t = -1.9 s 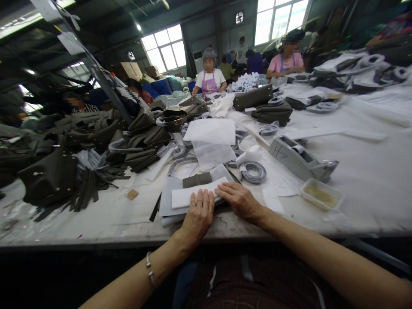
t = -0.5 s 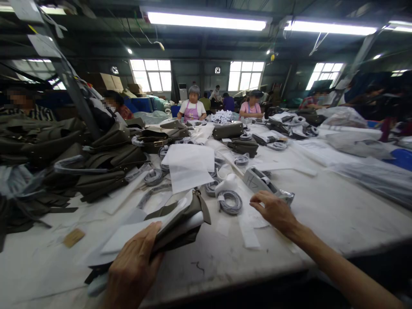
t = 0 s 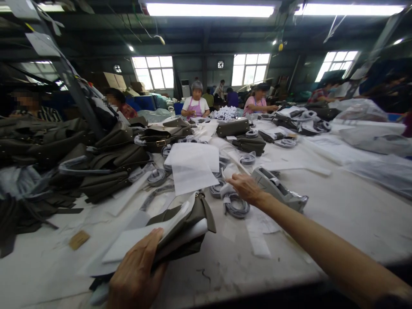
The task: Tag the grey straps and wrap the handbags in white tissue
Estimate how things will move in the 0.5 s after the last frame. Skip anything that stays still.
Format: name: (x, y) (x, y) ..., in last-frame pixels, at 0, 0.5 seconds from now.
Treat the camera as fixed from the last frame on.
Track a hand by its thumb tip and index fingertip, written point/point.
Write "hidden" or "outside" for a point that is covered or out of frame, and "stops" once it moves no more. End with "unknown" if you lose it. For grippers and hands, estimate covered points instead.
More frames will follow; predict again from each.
narrow white tissue strip: (230, 172) (239, 178)
right hand: (234, 185)/(227, 183) (251, 173)/(250, 181)

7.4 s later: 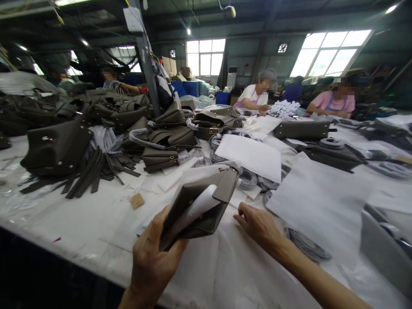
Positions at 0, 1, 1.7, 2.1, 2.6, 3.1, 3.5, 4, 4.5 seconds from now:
olive handbag with white tissue and foam padding: (196, 206) (192, 217) (201, 243) (206, 235) (203, 232) (206, 228) stops
narrow white tissue strip: hidden hidden (221, 200) (226, 197) (229, 239) (238, 237) (245, 267) (246, 264) (247, 261)
left hand: (179, 228)/(169, 209) (182, 242)/(185, 219) (203, 282)/(216, 260) (215, 269)/(226, 249) (214, 264)/(223, 246) (213, 258)/(224, 242) (217, 255)/(233, 243) (218, 257)/(232, 245) (221, 261)/(234, 248)

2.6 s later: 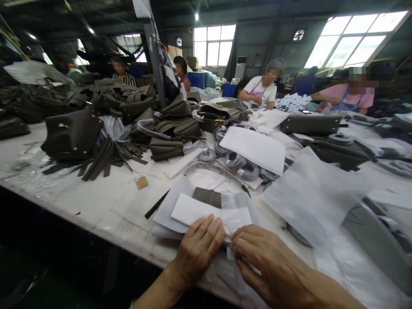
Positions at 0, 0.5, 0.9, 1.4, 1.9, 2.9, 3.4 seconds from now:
narrow white tissue strip: (230, 221) (239, 220) (243, 248) (244, 245) (246, 241) (244, 229) (242, 229)
left hand: (215, 241)/(225, 227) (214, 236)/(225, 224) (218, 234)/(234, 224) (219, 236)/(233, 227) (222, 239)/(235, 230) (220, 246)/(230, 232) (231, 248)/(234, 234)
right hand: (240, 259)/(239, 269) (272, 289)/(271, 295) (247, 278)/(243, 267) unknown

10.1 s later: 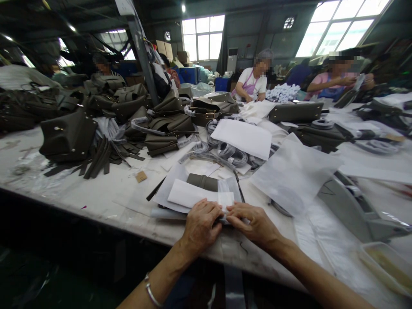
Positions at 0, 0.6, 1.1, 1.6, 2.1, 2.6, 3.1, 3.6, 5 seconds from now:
narrow white tissue strip: (226, 202) (226, 204) (229, 220) (230, 238) (231, 210) (226, 196) stops
left hand: (218, 221)/(223, 217) (226, 219)/(223, 216) (220, 219)/(224, 216) (220, 219)/(225, 216) (224, 222)/(227, 215) (218, 211)/(224, 213) (223, 208)/(224, 207) (234, 217)/(228, 205) (231, 218)/(228, 205)
right hand: (230, 218)/(228, 224) (231, 221)/(235, 227) (243, 255)/(233, 251) (239, 253)/(227, 256) (239, 209)/(231, 213) (225, 193)/(224, 199) (222, 195)/(225, 198) (220, 188)/(226, 193) (385, 228)/(377, 212)

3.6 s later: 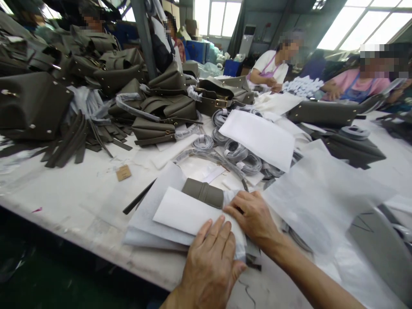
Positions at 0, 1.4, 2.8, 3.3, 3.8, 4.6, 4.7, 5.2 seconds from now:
narrow white tissue strip: (234, 221) (238, 229) (238, 220) hidden hidden (233, 222) stops
piece of clear tape: hidden hidden outside outside (350, 239) (229, 217) (225, 211) (226, 211)
left hand: (246, 261)/(237, 236) (241, 259)/(237, 237) (237, 255)/(236, 233) unknown
right hand: (225, 205)/(232, 213) outside outside/(408, 255) outside (364, 241)/(353, 239) (236, 218)/(234, 218) (234, 215)/(231, 213) (227, 206)/(228, 198)

